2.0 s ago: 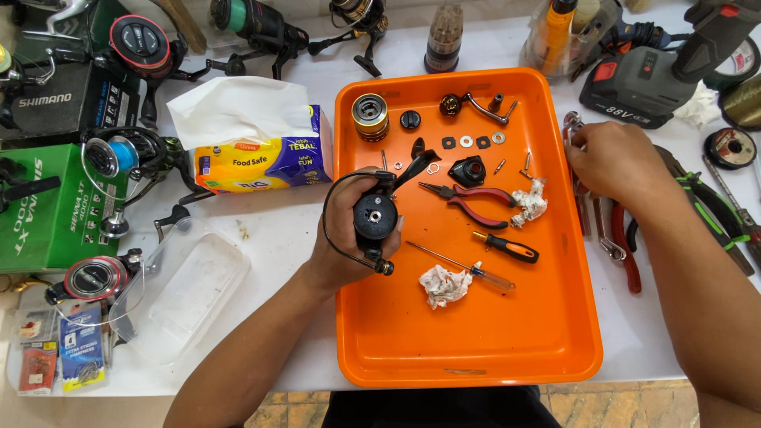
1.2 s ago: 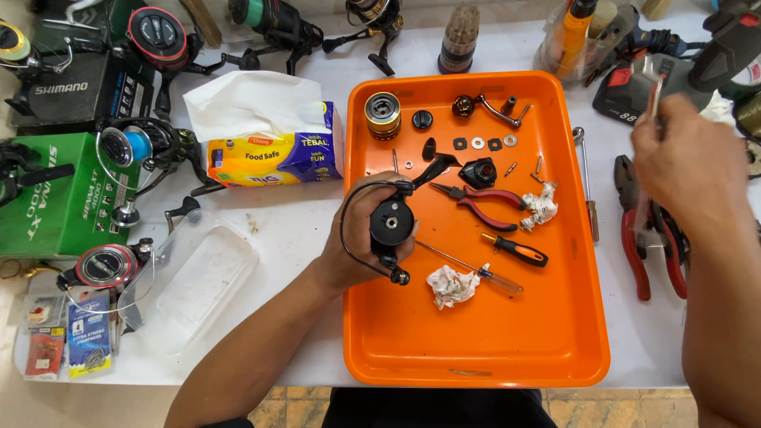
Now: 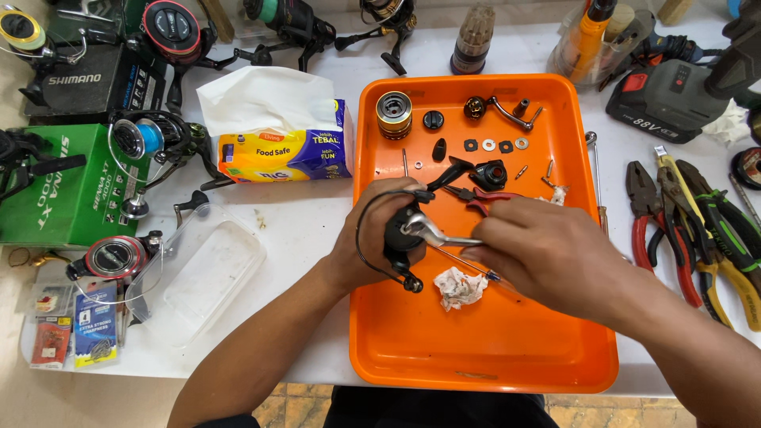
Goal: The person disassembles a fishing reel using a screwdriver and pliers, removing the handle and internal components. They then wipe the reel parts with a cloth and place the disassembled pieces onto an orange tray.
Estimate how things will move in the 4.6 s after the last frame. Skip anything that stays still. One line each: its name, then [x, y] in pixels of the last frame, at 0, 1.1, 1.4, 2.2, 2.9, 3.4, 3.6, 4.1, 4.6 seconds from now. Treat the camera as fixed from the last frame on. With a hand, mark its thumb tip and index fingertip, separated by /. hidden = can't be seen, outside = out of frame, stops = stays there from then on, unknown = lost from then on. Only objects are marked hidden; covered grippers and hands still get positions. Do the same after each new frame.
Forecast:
black reel rotor with bail wire: [404, 233] [400, 231] [400, 231] [390, 214] [385, 201] [386, 202] [387, 202] [389, 206] [400, 225]
black reel body with foot: [422, 200] [420, 199] [419, 199] [405, 186] [404, 183] [406, 183] [408, 184] [411, 186] [421, 196]
silver ring wrench: [517, 247] [539, 181] [531, 185] [558, 167] [614, 184] [605, 188] stops
small silver rotor nut: hidden [402, 229] [400, 231] [390, 213] [385, 198] [387, 200] [388, 201] [391, 205] [401, 224]
left hand: [424, 231]/[410, 197] [421, 235]/[405, 194] [421, 236]/[406, 195] [413, 219]/[384, 178] [412, 206]/[385, 161] [414, 207]/[387, 164] [415, 210]/[389, 165] [417, 211]/[394, 170] [425, 226]/[404, 191]
right hand: [471, 251]/[492, 245] [570, 171]/[541, 172] [556, 176]/[532, 180] [598, 159]/[563, 159] [599, 139]/[622, 168] [632, 136]/[655, 141] [695, 169]/[718, 176] [656, 225]/[703, 206] [670, 213]/[700, 212]

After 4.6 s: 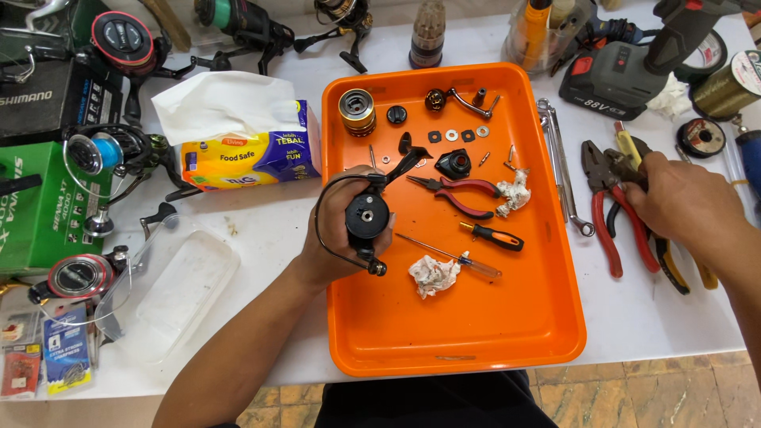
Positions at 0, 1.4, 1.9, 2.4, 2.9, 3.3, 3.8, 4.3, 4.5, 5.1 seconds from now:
black reel rotor with bail wire: [366, 218] [381, 245] [389, 249] [391, 252] [396, 257] [400, 260] [404, 258] [408, 256] [407, 256] [367, 204]
black reel body with foot: [384, 188] [408, 200] [416, 202] [418, 203] [420, 202] [420, 203] [413, 198] [413, 199] [411, 198] [383, 175]
black slip-joint pliers: [640, 190] [430, 255] [435, 255] [439, 257] [443, 271] [446, 274] [448, 272] [446, 261] [444, 258] [489, 229]
small silver rotor nut: [367, 216] [388, 239] hidden hidden hidden hidden hidden hidden hidden [366, 203]
left hand: [392, 217]/[366, 184] [407, 245]/[404, 211] [409, 246]/[412, 219] [407, 244]/[413, 225] [414, 242]/[430, 227] [426, 239]/[433, 225] [423, 232]/[434, 216] [419, 230]/[436, 215] [415, 230]/[436, 214] [388, 215]/[372, 169]
right hand: [624, 187]/[652, 184] [486, 270]/[440, 290] [484, 271]/[466, 287] [446, 270]/[430, 279] [433, 261]/[460, 306] [432, 262]/[457, 309] [437, 259]/[464, 304] [443, 260]/[472, 297] [439, 262]/[470, 293] [486, 239]/[509, 247]

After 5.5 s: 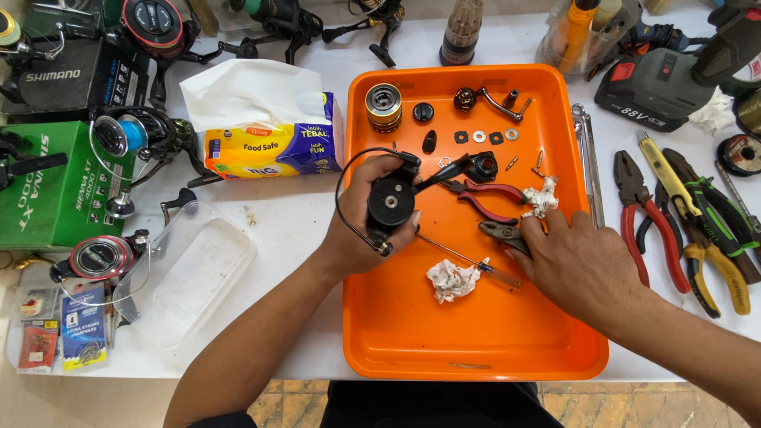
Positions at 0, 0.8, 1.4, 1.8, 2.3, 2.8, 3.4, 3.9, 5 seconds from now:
black reel rotor with bail wire: [391, 203] [411, 224] [415, 225] [410, 215] [411, 221] [409, 234] [411, 242] [419, 251] [422, 241]
black reel body with foot: [422, 185] [436, 193] [437, 189] [438, 186] [439, 187] [440, 195] [446, 197] [434, 193] [430, 183]
black slip-joint pliers: [516, 241] hidden hidden [506, 246] [529, 241] [452, 270] [453, 268] [467, 272] [463, 256]
small silver rotor nut: [391, 202] hidden hidden [412, 213] [414, 220] [412, 230] hidden hidden hidden
left hand: [417, 216]/[401, 162] [430, 239]/[432, 187] [434, 240]/[440, 188] [418, 227]/[417, 175] [426, 229]/[426, 188] [429, 242]/[427, 201] [432, 245]/[436, 217] [439, 227]/[450, 218] [436, 220]/[451, 205]
right hand: [512, 252]/[542, 234] [413, 220]/[434, 213] [425, 216]/[440, 219] [515, 259]/[538, 240] [552, 261]/[567, 270] [474, 288]/[448, 299] [478, 287]/[448, 300] [476, 280]/[461, 298] [493, 279]/[507, 289]

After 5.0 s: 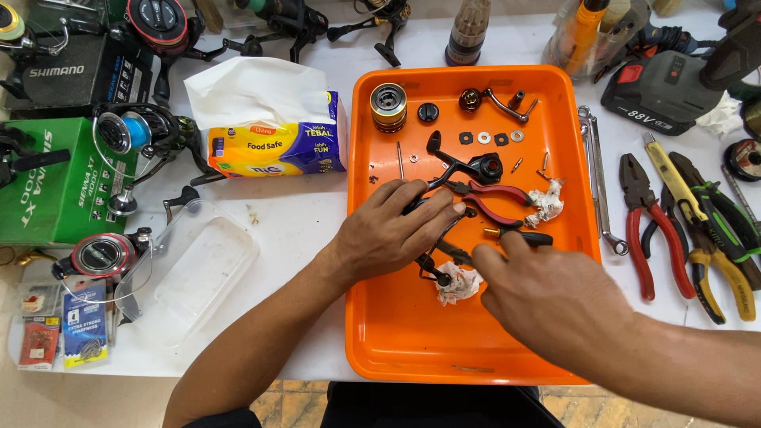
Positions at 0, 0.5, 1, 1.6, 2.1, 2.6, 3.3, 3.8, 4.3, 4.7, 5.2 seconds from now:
black reel rotor with bail wire: [426, 244] [403, 204] [404, 209] [425, 223] [412, 217] [421, 221] stops
black reel body with foot: [434, 185] [427, 175] [436, 182] [457, 234] [443, 251] [443, 256] [453, 247] stops
black slip-joint pliers: [466, 259] [584, 204] [506, 235] [503, 257] [512, 263] stops
small silver rotor nut: hidden [404, 202] [406, 209] [429, 219] [423, 200] [433, 204] [432, 213] [432, 217] stops
left hand: [440, 222]/[456, 208] [418, 214]/[406, 161] [420, 226]/[409, 169] [444, 253]/[436, 200] [439, 244]/[440, 192] [442, 247]/[441, 191] stops
right hand: [496, 282]/[511, 293] [586, 239]/[535, 207] [504, 253]/[533, 246] [500, 257]/[531, 241] [431, 211]/[427, 185] [440, 220]/[438, 195] [441, 212]/[440, 194] [441, 217]/[451, 203] [448, 223]/[451, 202] [459, 221]/[447, 207] [450, 224]/[453, 207]

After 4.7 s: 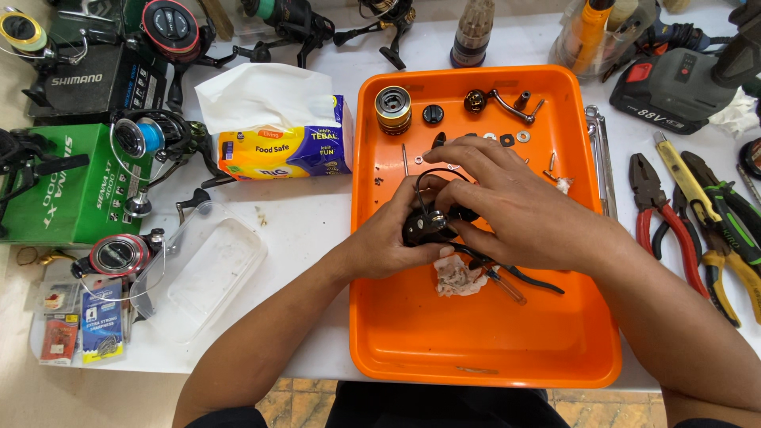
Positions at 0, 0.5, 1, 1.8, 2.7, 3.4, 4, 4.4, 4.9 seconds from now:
black reel rotor with bail wire: [426, 224] [425, 225] [430, 221] [401, 204] [340, 154] [353, 164] [401, 193] [403, 193] [414, 185]
black reel body with foot: [457, 248] [456, 249] [455, 245] [435, 210] [375, 173] [389, 181] [419, 177] [430, 187] [406, 210]
small silver rotor nut: [438, 220] [437, 221] [462, 195] [476, 153] [475, 151] hidden hidden hidden hidden
left hand: [449, 249]/[447, 193] [449, 250]/[449, 191] [447, 251]/[445, 190] [424, 234]/[405, 174] [364, 174]/[335, 128] [379, 186]/[351, 137] [425, 214]/[401, 163] [428, 213]/[402, 163] [411, 200]/[391, 136]
right hand: [463, 222]/[451, 208] [455, 225]/[457, 208] [466, 201]/[463, 192] [484, 159]/[473, 138] [481, 156]/[468, 142] [439, 171]/[438, 166] [425, 183]/[451, 88] [383, 246]/[431, 110] [404, 207]/[435, 110]

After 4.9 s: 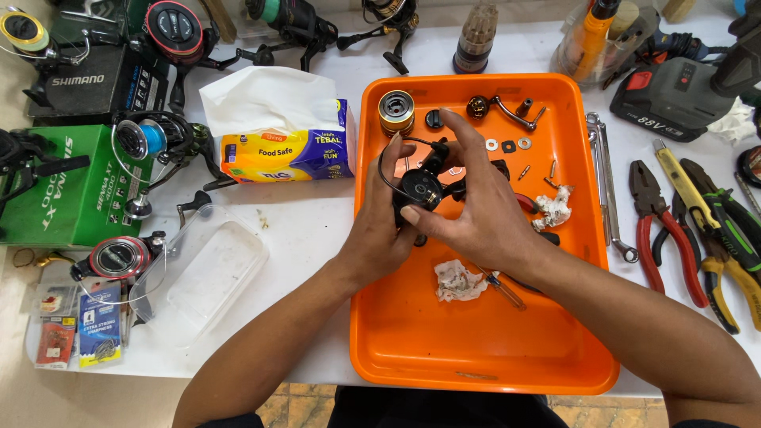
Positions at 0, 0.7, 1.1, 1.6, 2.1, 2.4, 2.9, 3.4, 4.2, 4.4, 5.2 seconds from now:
black reel rotor with bail wire: [419, 190] [433, 182] [435, 174] [482, 155] [485, 188] [485, 189] [485, 183] [520, 141] [528, 162] [529, 167] [499, 189]
black reel body with foot: [410, 214] [409, 212] [410, 213] [396, 211] [401, 224] [406, 231] [412, 231] [400, 220] [399, 220] [399, 224] [412, 238]
left hand: [415, 205]/[397, 141] [385, 167]/[433, 183] [378, 162]/[439, 187] [376, 171]/[418, 209] [384, 189]/[426, 215] [392, 198]/[437, 222] [400, 201]/[440, 177] [381, 184]/[425, 173] [379, 183]/[428, 186] [383, 186]/[432, 191] [405, 207]/[445, 168]
right hand: [409, 211]/[440, 116] [430, 186]/[456, 101] [434, 173]/[460, 94] [460, 200]/[536, 81] [456, 234]/[537, 170] [449, 228]/[535, 169] [465, 227]/[524, 150] [577, 109]/[512, 135] [569, 119]/[501, 152] [565, 121]/[493, 156] [517, 150]/[464, 186]

